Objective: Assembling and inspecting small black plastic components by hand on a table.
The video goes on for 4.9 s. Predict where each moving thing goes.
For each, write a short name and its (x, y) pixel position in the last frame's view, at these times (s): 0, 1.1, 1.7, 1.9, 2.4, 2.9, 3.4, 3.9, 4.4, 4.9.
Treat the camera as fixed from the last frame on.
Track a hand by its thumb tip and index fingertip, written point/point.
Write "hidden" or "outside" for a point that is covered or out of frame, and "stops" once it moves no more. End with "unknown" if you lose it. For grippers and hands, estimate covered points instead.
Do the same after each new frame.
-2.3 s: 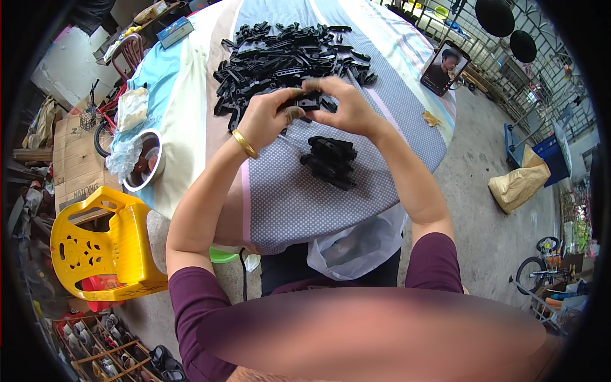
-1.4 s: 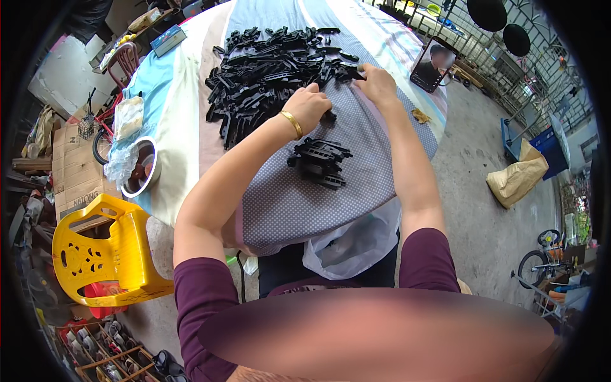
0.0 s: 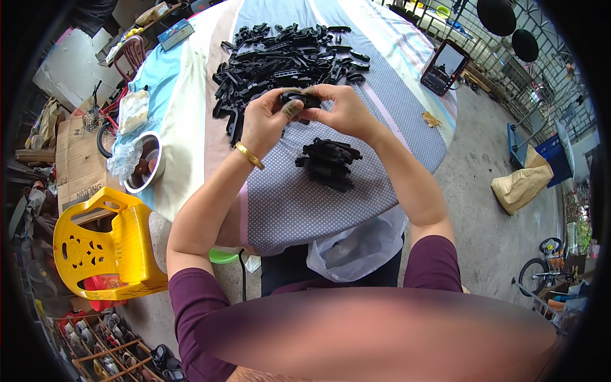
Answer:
black plastic clip: (300, 99) (312, 141) (312, 141) (312, 141) (312, 141) (312, 141) (299, 123) hidden hidden hidden
left hand: (298, 104)/(297, 95) (267, 89)/(266, 75) (290, 99)/(287, 86) (293, 104)/(286, 85) (291, 103)/(283, 85) (296, 104)/(291, 82) (275, 117)/(262, 84) (286, 126)/(269, 91) (273, 108)/(266, 86) (286, 102)/(273, 90)
right hand: (299, 118)/(298, 97) (304, 110)/(300, 100) (299, 102)/(300, 85) (302, 111)/(300, 86) (305, 109)/(304, 92) (306, 111)/(301, 92) (305, 127)/(299, 113) (310, 129)/(316, 122) (304, 115)/(310, 103) (314, 93)/(313, 88)

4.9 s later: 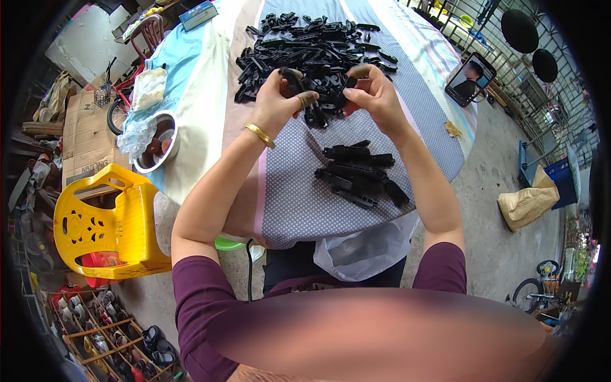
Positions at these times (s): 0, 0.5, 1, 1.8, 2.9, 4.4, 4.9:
black plastic clip: (292, 83) (321, 95) (321, 99) (349, 138) (349, 138) (349, 138) hidden
black plastic clip: hidden hidden hidden hidden hidden (324, 110) (327, 124)
left hand: (313, 95)/(300, 82) (299, 81)/(319, 87) (322, 99)/(327, 88) (330, 116)/(331, 107) (286, 94)/(295, 86) (318, 126)/(322, 106) (287, 94)/(286, 84)
right hand: (345, 90)/(343, 84) (327, 106)/(331, 93) (326, 111)/(323, 88) (355, 127)/(361, 128) (350, 97)/(352, 85) (336, 105)/(328, 100) (329, 127)/(328, 116)

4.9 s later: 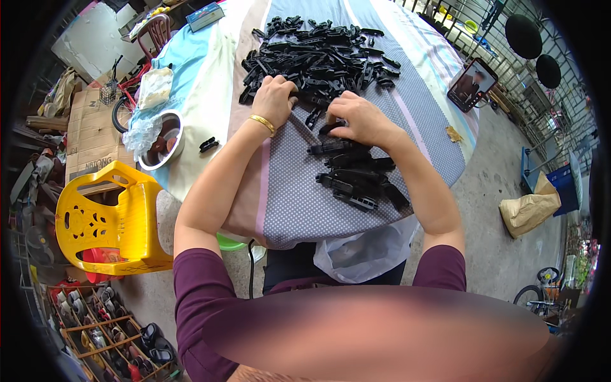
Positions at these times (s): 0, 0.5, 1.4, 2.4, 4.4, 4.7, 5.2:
black plastic clip: hidden (320, 102) (329, 99) (335, 130) hidden hidden hidden
black plastic clip: hidden hidden hidden (331, 94) (341, 156) (323, 160) (323, 160)
black plastic clip: hidden hidden hidden hidden (303, 119) (321, 116) (320, 110)
left hand: (292, 96)/(292, 87) (315, 99)/(320, 91) (327, 104)/(326, 87) (332, 105)/(331, 88) (354, 156)/(359, 146) (321, 107)/(319, 101) (310, 114)/(315, 100)
right hand: (334, 130)/(333, 119) (330, 105)/(338, 98) (331, 116)/(328, 97) (348, 90)/(343, 86) (362, 99)/(365, 84) (331, 112)/(326, 97) (346, 105)/(342, 92)

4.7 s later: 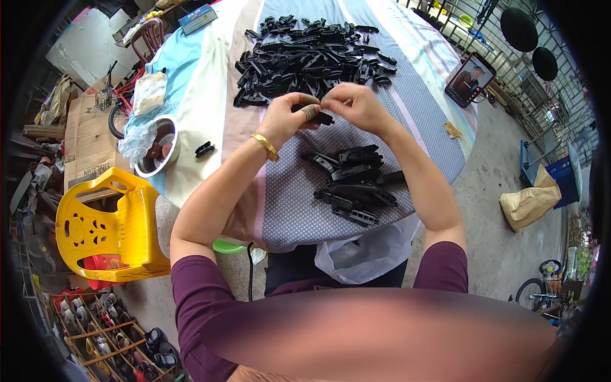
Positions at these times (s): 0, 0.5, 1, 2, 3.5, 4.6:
black plastic clip: (316, 117) (314, 110) (315, 102) (320, 106) (324, 105) hidden
left hand: (316, 107)/(314, 101) (305, 114)/(310, 100) (310, 107)/(306, 90) (321, 116)/(314, 67) (321, 111)/(325, 92) (341, 166)/(337, 139)
right hand: (326, 111)/(321, 97) (341, 104)/(337, 91) (329, 108)/(322, 95) (329, 119)/(324, 87) (327, 113)/(327, 84) (363, 169)/(347, 143)

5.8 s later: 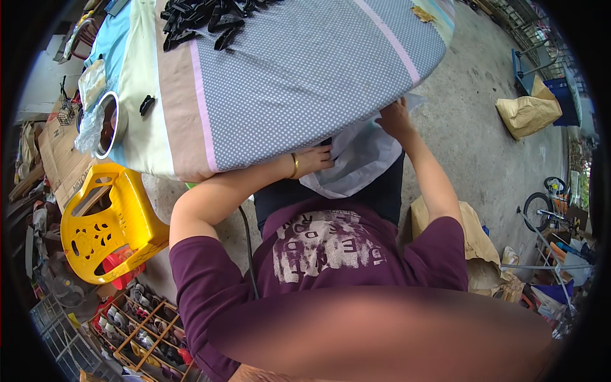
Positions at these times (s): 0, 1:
translucent white plastic bag: (358, 158) (337, 187)
right hand: (376, 119)/(376, 99) (373, 175)/(351, 153)

